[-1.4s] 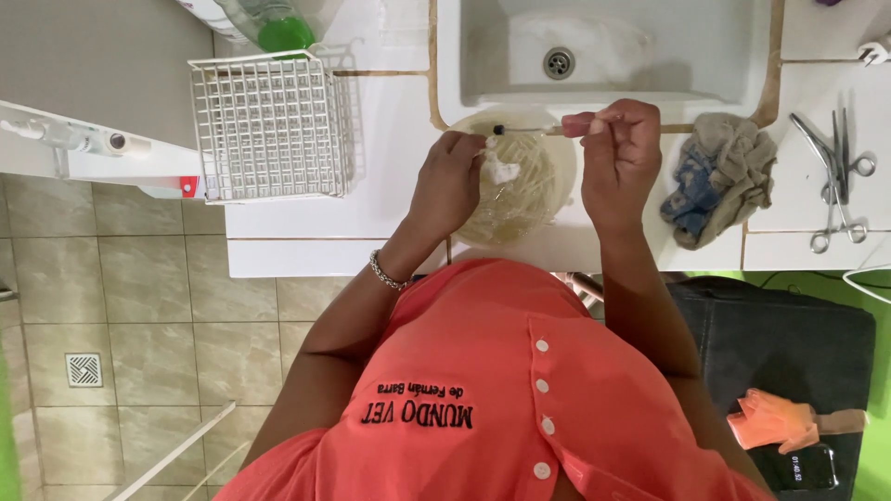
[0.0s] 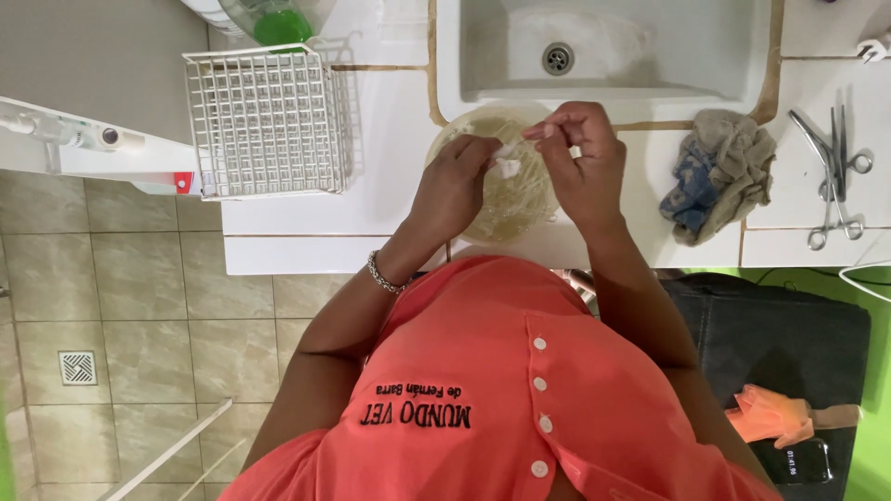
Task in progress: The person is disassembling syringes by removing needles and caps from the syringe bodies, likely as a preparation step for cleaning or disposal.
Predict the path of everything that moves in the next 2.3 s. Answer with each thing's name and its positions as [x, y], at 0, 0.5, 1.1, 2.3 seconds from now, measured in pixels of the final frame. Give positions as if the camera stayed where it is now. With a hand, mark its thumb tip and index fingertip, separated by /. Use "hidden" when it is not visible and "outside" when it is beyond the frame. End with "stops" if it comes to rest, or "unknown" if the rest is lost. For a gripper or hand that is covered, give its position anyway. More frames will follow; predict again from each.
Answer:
thin brush with pink handle and black tip: [526, 139] [520, 143] [540, 113] [467, 158]
clear syringe barrel: [501, 150] [501, 156] [465, 149] [458, 140]
white cotton wad: [507, 167] [507, 167] [507, 167] [485, 128]
left hand: [485, 159]/[497, 145] [487, 163]/[500, 147] [461, 162]/[462, 143] [463, 143]/[459, 112]
right hand: [551, 124]/[554, 122] [544, 130]/[548, 128] [548, 128]/[565, 103] [507, 127]/[487, 114]

